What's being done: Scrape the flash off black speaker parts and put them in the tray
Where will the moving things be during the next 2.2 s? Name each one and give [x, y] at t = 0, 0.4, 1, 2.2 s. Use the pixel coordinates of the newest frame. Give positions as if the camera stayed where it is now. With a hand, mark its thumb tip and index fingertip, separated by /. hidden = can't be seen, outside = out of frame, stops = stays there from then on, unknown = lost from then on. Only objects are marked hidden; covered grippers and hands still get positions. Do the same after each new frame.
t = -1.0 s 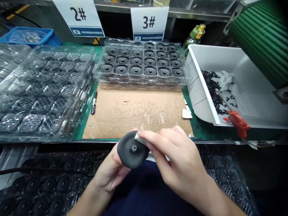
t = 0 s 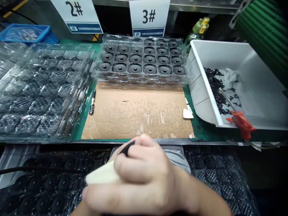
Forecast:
black round speaker part: hidden hidden [129, 134] [137, 153]
white wedge-shaped sponge: [104, 175] [127, 128] [112, 143] [156, 122]
right hand: [127, 165]/[111, 164] [138, 133]/[125, 133] [133, 147]/[123, 134] [160, 125]/[153, 116]

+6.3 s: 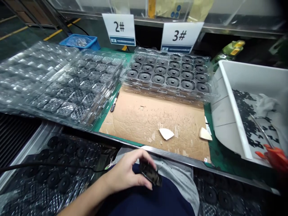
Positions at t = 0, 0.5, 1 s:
black round speaker part: [150, 173] outside [46, 208]
left hand: [151, 187]/[149, 163] outside [45, 204]/[44, 204]

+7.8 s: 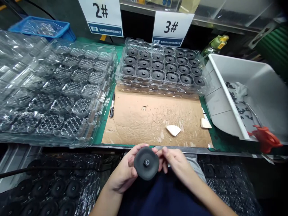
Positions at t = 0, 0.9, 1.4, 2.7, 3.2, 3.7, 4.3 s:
black round speaker part: [147, 163] [163, 143] [183, 154] [183, 171] [183, 169] [184, 168] [175, 152]
white wedge-shaped sponge: [174, 130] [182, 136] [193, 166] [173, 142] [179, 145] [171, 144] [175, 143]
left hand: [139, 172]/[147, 146] [162, 149]/[159, 132] [188, 158]/[178, 137] [181, 170]/[186, 151] unknown
right hand: [164, 144]/[157, 158] [182, 142]/[178, 132] [205, 171]/[195, 155] [181, 141]/[174, 135] [190, 157]/[169, 159] [184, 157]/[166, 153] [180, 142]/[174, 136]

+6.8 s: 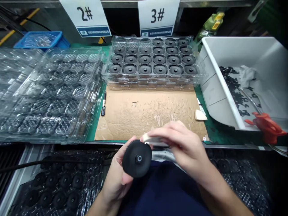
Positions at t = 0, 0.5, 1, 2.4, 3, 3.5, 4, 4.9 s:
black round speaker part: [137, 158] [135, 161] hidden [140, 165] [137, 147] hidden hidden [134, 154]
white wedge-shaped sponge: [151, 139] [172, 135] [116, 149] [165, 150] [146, 156] [138, 160] [129, 166] [121, 152]
left hand: [130, 175]/[137, 138] [122, 176]/[137, 140] unknown
right hand: [164, 141]/[146, 141] [176, 139]/[169, 130] [144, 156]/[125, 150] [176, 161]/[164, 148] [152, 173]/[143, 154] [134, 166]/[120, 148] [143, 172]/[125, 160] [153, 165]/[133, 157]

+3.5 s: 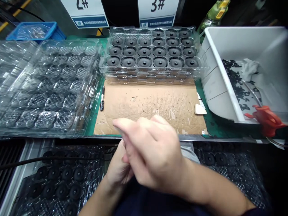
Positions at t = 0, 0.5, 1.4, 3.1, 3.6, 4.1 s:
black round speaker part: hidden hidden [133, 147] hidden [137, 154] [139, 159]
white wedge-shaped sponge: [137, 152] [128, 157] [119, 144] [118, 143] [172, 127] [129, 149]
right hand: [132, 157]/[118, 140] [142, 163]/[123, 152] [152, 156]/[131, 148] [144, 144]/[125, 145] [171, 130]/[165, 119] [153, 155]/[132, 156]

